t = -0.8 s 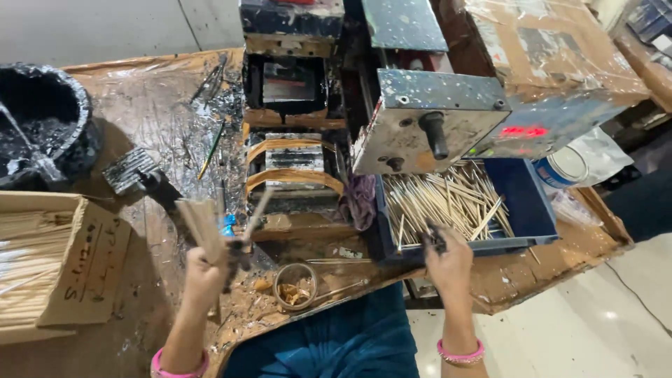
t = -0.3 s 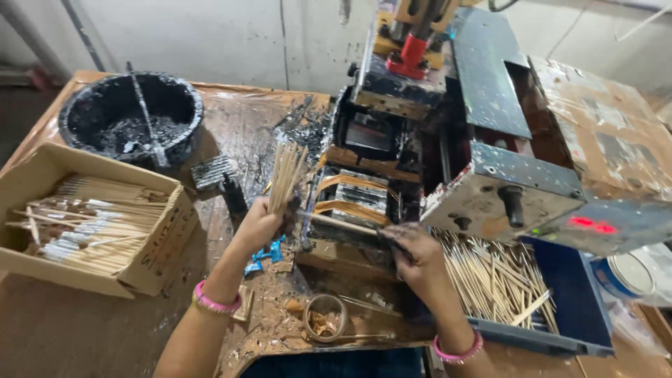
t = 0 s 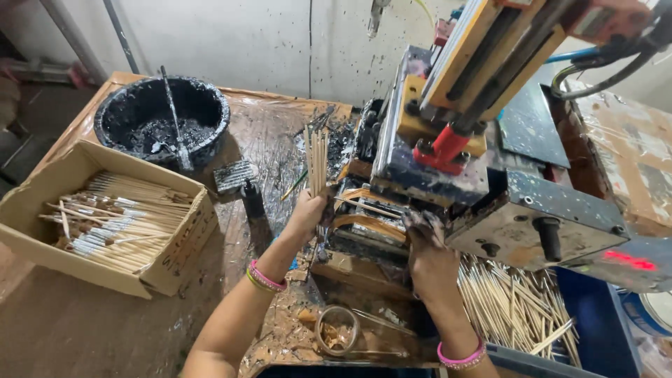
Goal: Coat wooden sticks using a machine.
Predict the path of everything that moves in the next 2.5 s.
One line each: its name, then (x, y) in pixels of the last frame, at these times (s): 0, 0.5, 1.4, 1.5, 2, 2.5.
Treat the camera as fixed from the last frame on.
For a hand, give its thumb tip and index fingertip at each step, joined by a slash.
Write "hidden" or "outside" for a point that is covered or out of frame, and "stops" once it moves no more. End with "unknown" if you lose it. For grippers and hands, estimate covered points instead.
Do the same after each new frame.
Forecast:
bundle of wooden sticks: (316, 168) (308, 189) (297, 208) (298, 175) (316, 172) (264, 220)
single wooden stick: hidden hidden (361, 253) (361, 219) (402, 237) (441, 255)
left hand: (328, 193)/(328, 201) (316, 218)/(318, 225) (302, 235)/(295, 249) (309, 202)/(307, 217) (328, 195)/(330, 204) (278, 248)/(282, 238)
right hand: (415, 238)/(405, 219) (417, 239)/(416, 226) (411, 279)/(405, 264) (409, 249)/(397, 230) (422, 241)/(414, 225) (469, 304)/(473, 288)

